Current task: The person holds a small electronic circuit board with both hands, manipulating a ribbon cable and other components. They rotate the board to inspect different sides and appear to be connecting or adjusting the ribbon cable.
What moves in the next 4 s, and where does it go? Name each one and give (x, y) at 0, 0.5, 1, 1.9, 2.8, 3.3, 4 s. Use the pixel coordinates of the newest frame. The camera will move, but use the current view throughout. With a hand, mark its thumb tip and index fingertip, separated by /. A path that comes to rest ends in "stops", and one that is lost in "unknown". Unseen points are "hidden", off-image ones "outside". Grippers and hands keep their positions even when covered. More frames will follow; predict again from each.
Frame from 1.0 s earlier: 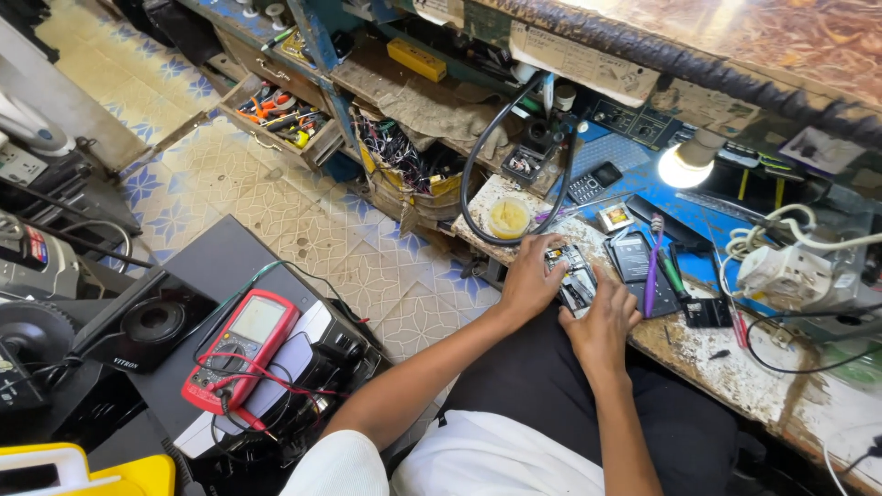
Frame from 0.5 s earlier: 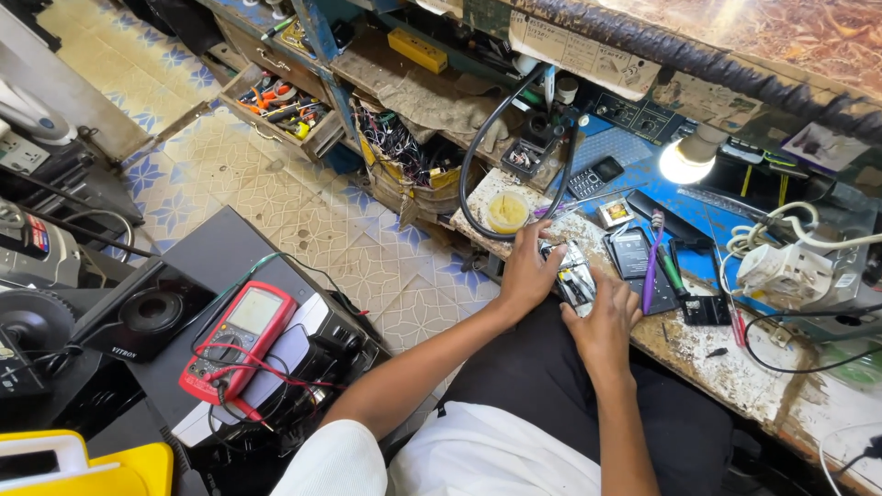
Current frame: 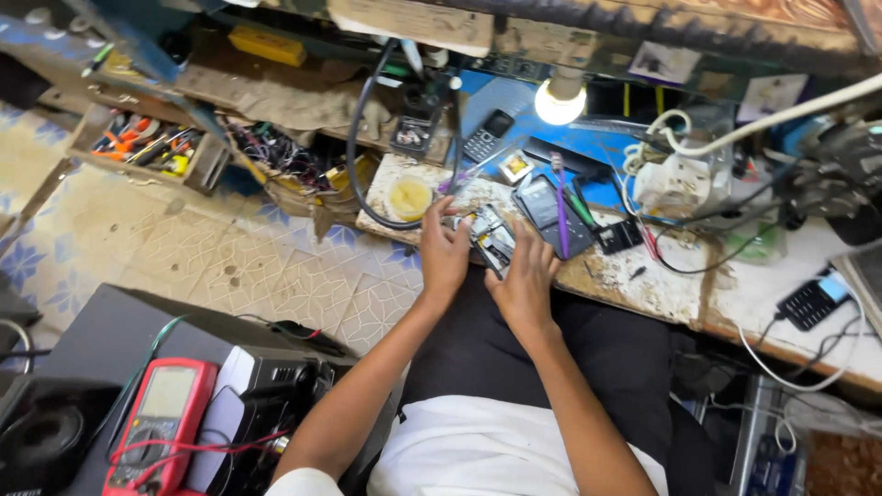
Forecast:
opened smartphone with exposed circuit board: (492, 240) (496, 237) (491, 244) (519, 278) (521, 290) stops
left hand: (466, 224)/(450, 198) (467, 230)/(448, 214) (485, 225)/(491, 223) (491, 241)/(495, 236) (539, 274)/(552, 253) (526, 270)/(540, 246) (523, 265)/(532, 224)
right hand: (489, 276)/(515, 223) (495, 269)/(539, 214) (486, 274)/(513, 226) (556, 258)/(564, 251) (553, 258)/(557, 244) (542, 268)/(558, 239) (540, 269)/(556, 232)

